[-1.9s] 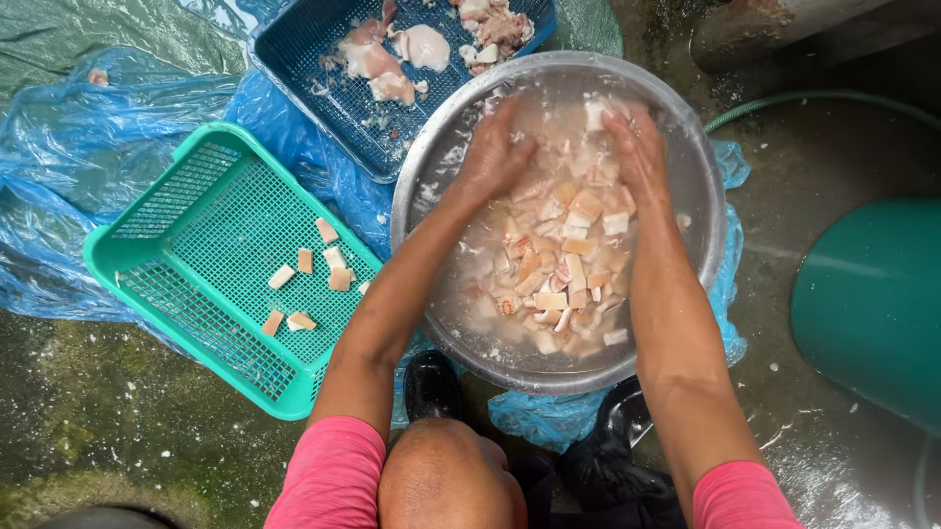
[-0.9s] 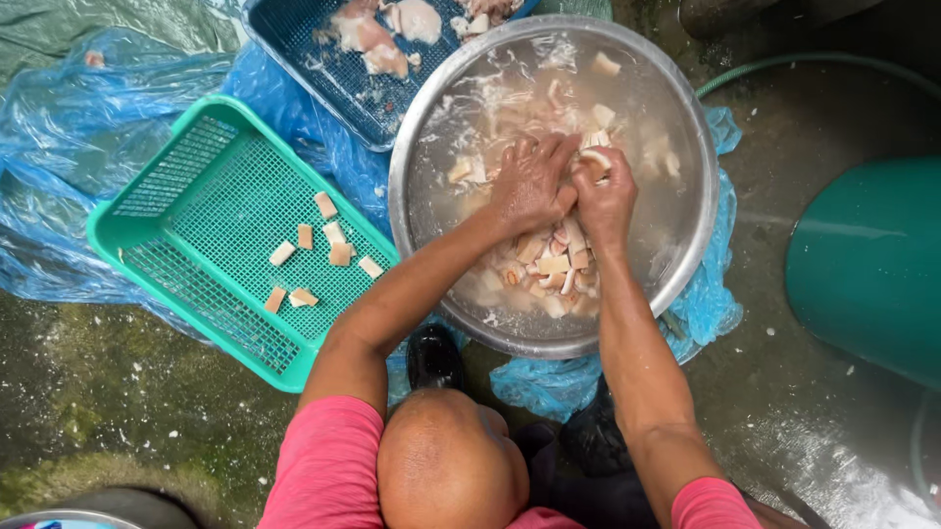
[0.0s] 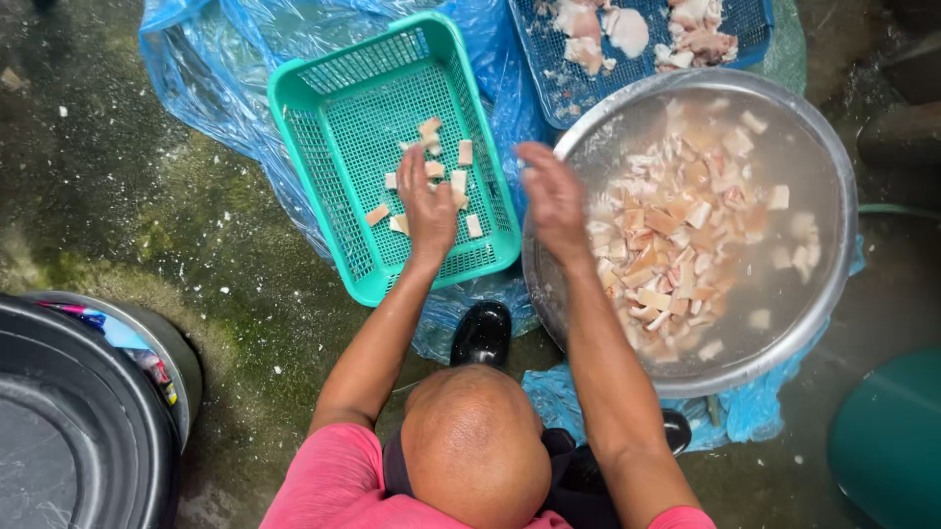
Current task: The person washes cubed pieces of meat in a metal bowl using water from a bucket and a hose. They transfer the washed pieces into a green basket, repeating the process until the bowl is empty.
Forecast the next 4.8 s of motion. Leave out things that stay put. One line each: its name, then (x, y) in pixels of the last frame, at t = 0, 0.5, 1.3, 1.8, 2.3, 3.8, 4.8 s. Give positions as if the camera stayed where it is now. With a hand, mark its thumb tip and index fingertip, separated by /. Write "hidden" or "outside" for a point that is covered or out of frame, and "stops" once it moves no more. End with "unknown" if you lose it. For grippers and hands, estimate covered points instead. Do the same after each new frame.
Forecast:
left hand: (443, 183)/(420, 146) (674, 275)/(704, 173) (700, 165)/(664, 103) (711, 174)/(703, 107) (709, 213)/(672, 158) (601, 183)/(589, 176) (647, 172)/(643, 139)
right hand: (526, 175)/(517, 151) (686, 236)/(771, 207) (765, 199)/(798, 182) (765, 184)/(777, 182) (689, 202)/(728, 180) (736, 258)/(728, 254) (736, 215)/(760, 206)

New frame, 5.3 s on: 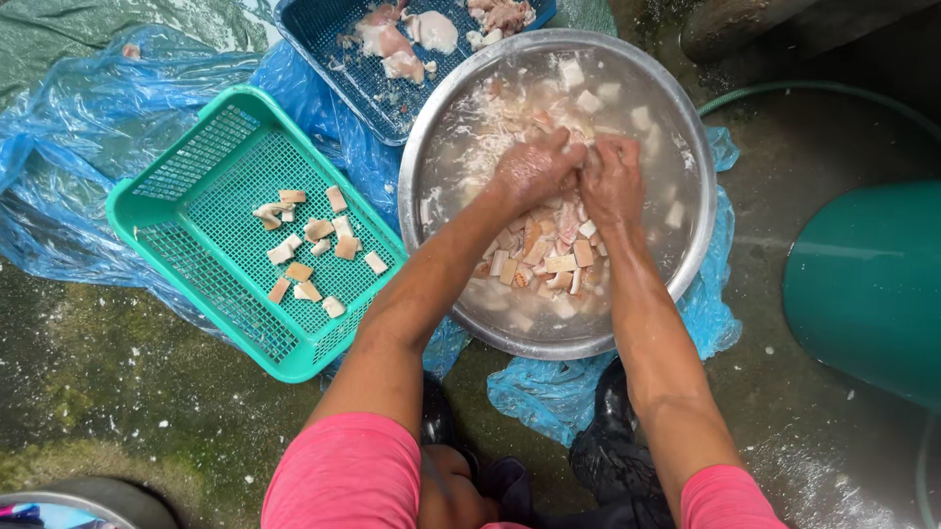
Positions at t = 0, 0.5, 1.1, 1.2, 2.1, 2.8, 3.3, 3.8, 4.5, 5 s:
green garden hose: (791, 84) (791, 84) (791, 84) (791, 84) (797, 85) (824, 65) (901, 54) outside (672, 50) (643, 33)
pile of cubed meat: (544, 235) (546, 186) stops
handful of meat cubes: (579, 159) (553, 165) (338, 216) (357, 196) (292, 251) stops
left hand: (575, 173)/(572, 152) (557, 153)/(555, 152) (294, 210)/(297, 200) (319, 193)/(323, 184) (716, 126)/(712, 121) (738, 116)/(733, 95) (884, 106)/(853, 81) (801, 32)/outside (539, 103)/(526, 83) (528, 114)/(519, 89)
right hand: (583, 155)/(594, 139) (572, 170)/(554, 158) (303, 214)/(301, 206) (327, 201)/(329, 194) (681, 120)/(685, 135) (755, 91)/(747, 107) unknown

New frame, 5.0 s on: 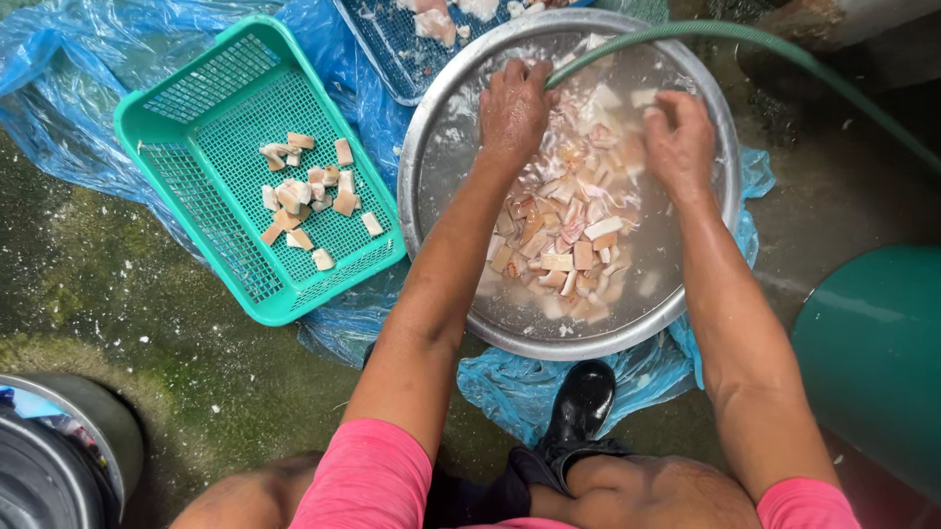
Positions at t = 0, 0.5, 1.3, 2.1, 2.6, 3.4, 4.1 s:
green garden hose: (691, 28) (686, 31) (686, 31) (686, 31) (686, 31) (594, 83) (664, 59)
pile of cubed meat: (566, 213) (569, 224) (568, 233) (568, 225) (568, 222) (563, 220) (552, 176)
left hand: (553, 96)/(549, 67) (596, 173)/(589, 127) (586, 187)/(579, 147) (545, 64)/(543, 19) (559, 77)/(562, 41) (538, 85)/(543, 82) (544, 273)/(568, 216)
right hand: (650, 115)/(663, 96) (637, 135)/(633, 137) (663, 159)/(649, 134) (567, 89)/(592, 48) (600, 94)/(601, 86) (597, 222)/(631, 199) (600, 227)/(614, 209)

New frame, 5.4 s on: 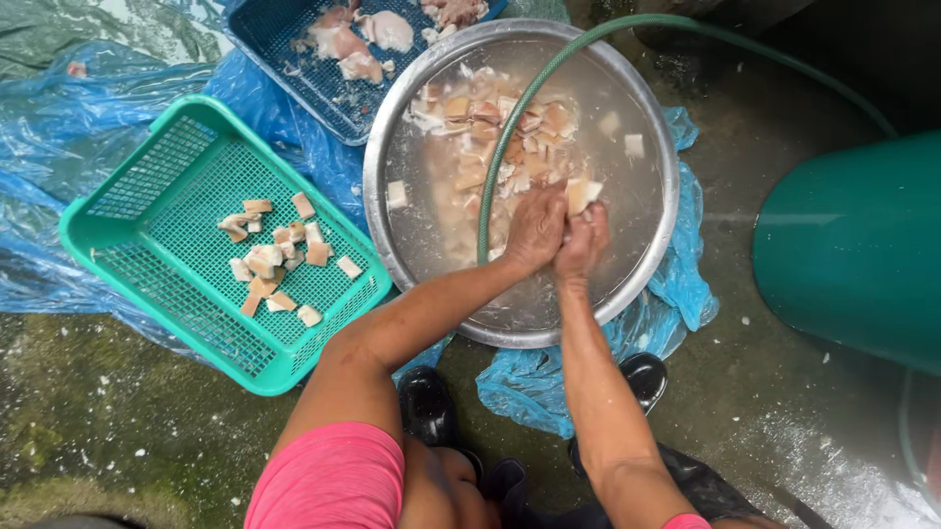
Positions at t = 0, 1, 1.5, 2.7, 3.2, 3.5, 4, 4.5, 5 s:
pile of cubed meat: (500, 154) (522, 171) (519, 184) (509, 175) (501, 185) (501, 185) (501, 185) (501, 185) (529, 168)
handful of meat cubes: hidden hidden hidden (584, 185) (596, 172) (584, 176) (312, 186) (256, 232) (256, 232)
left hand: (567, 198)/(574, 190) (608, 132)/(589, 111) (557, 150)/(571, 131) (579, 219)/(577, 128) (589, 159)/(589, 141) (561, 158)/(568, 142) (252, 205)/(252, 192) (394, 217)/(383, 178) (525, 268)/(557, 177)
right hand: (581, 210)/(579, 195) (616, 138)/(606, 129) (603, 196)/(593, 182) (604, 124)/(596, 113) (608, 171)/(600, 155) (605, 179)/(598, 158) (308, 186)/(279, 184) (435, 183)/(432, 152) (538, 213)/(577, 165)

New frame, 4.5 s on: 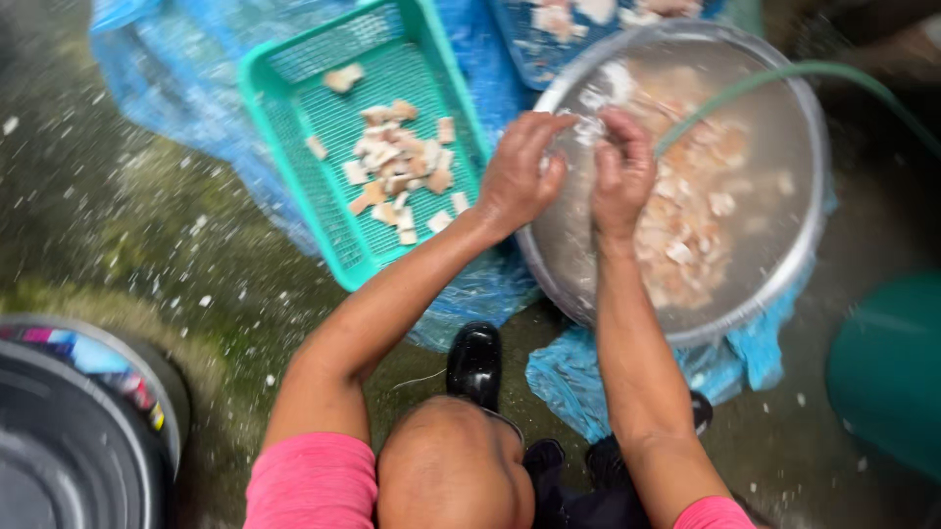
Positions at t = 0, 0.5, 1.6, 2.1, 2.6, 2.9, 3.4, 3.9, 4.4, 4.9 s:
pile of cubed meat: (679, 198) (678, 173) (669, 168) (681, 184) (665, 181) (656, 172) (677, 171) (669, 176) (650, 208) (651, 230)
left hand: (558, 167)/(569, 126) (630, 266)/(697, 192) (650, 248)/(670, 226) (660, 258)/(663, 218) (711, 188)/(719, 152) (745, 204)/(734, 172) (696, 254)/(692, 210) (680, 205)/(695, 187) (709, 189)/(713, 126) (702, 208)/(715, 127)
right hand: (602, 151)/(611, 121) (663, 219)/(716, 188) (689, 230)/(715, 213) (721, 246)/(726, 235) (743, 178)/(742, 163) (723, 197)/(717, 197) (658, 241)/(683, 214) (724, 232)/(732, 210) (708, 166)/(736, 156) (711, 140)/(724, 131)

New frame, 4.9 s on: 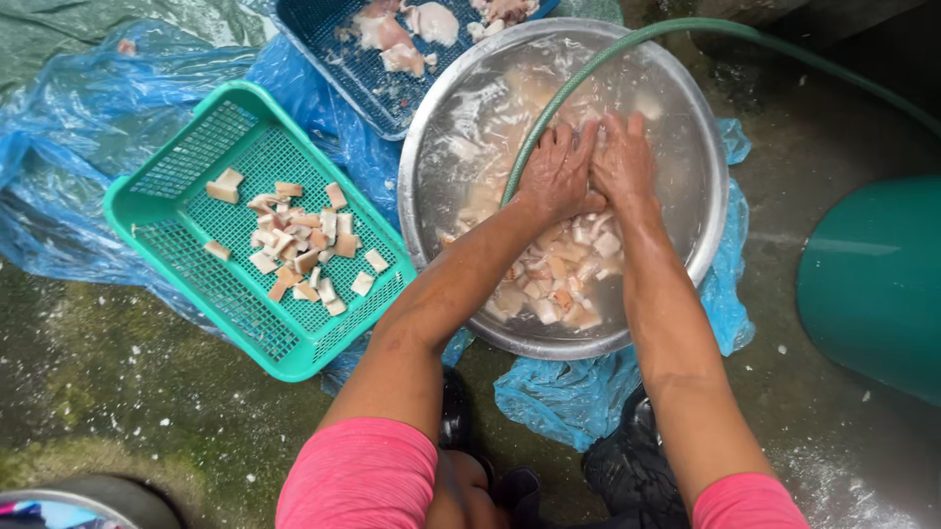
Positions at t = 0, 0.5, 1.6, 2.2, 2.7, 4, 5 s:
pile of cubed meat: (556, 242) (555, 237) (558, 231) (555, 193) (549, 183) (549, 183) (561, 233)
handful of meat cubes: hidden hidden hidden (641, 206) (605, 195) (301, 246) (301, 246)
left hand: (601, 205)/(587, 122) (601, 187)/(568, 110) (580, 173)/(552, 137) (573, 187)/(570, 173) (601, 200)/(591, 170) (408, 203)/(409, 175) (593, 174)/(584, 136)
right hand: (591, 133)/(604, 119) (618, 167)/(624, 158) (581, 229)/(615, 189) (638, 201)/(651, 191) (634, 195)/(621, 181) (451, 182)/(432, 163) (621, 172)/(637, 153)

